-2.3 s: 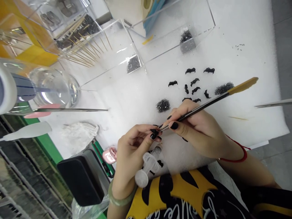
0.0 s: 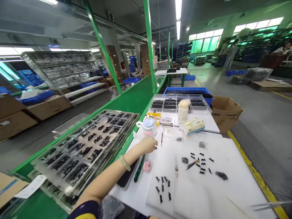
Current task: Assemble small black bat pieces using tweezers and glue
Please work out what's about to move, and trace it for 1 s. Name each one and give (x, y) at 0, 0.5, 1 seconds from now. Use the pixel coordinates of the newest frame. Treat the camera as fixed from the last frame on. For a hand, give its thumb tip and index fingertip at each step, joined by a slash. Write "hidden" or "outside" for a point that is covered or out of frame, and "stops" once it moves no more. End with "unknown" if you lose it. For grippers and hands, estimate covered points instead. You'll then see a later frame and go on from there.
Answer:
crumpled white tissue: hidden (158, 154) (173, 198)
left hand: (158, 150)/(158, 146) (157, 153)/(158, 153) (172, 195)/(169, 199)

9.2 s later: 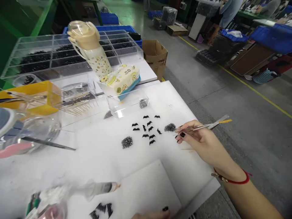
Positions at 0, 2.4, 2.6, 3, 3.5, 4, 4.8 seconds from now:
metal tweezers with yellow end: (204, 127) (197, 138) (175, 148) (171, 167) (169, 165) (174, 170) (174, 171)
small black bat piece: hidden hidden (149, 207) (140, 215) (136, 216) (135, 218) outside
right hand: (180, 131)/(179, 132) (178, 149)/(179, 144) (158, 173)/(160, 169) (154, 196)/(157, 187) (146, 204)/(153, 185) (153, 194)/(154, 194) (153, 206)/(155, 195)

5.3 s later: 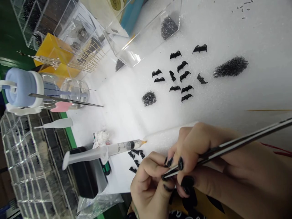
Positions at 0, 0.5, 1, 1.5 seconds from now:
metal tweezers with yellow end: (235, 145) (235, 134) (235, 123) (237, 121)

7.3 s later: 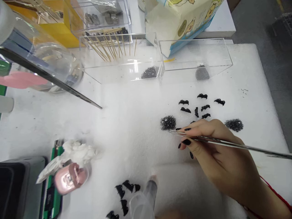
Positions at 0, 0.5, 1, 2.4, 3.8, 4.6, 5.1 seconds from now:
metal tweezers with yellow end: (233, 145) (232, 144) (276, 181) (228, 141) hidden hidden (252, 153)
right hand: (189, 138)/(186, 138) (188, 136)/(186, 138) (222, 198)/(245, 210) (189, 203)/outside unknown

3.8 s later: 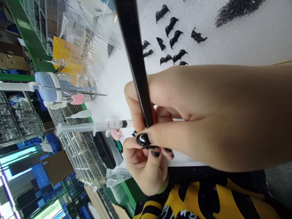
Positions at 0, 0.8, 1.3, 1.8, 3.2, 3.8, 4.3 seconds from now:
small black bat piece: (150, 147) (152, 147) (152, 147) (154, 145) (155, 146) (158, 148) (160, 147)
left hand: (154, 148)/(144, 145) (159, 150)/(145, 146) (158, 146)/(145, 148) (159, 147)/(144, 148) (161, 147)/(144, 154) (165, 152)/(151, 147) (169, 151)/(152, 146)

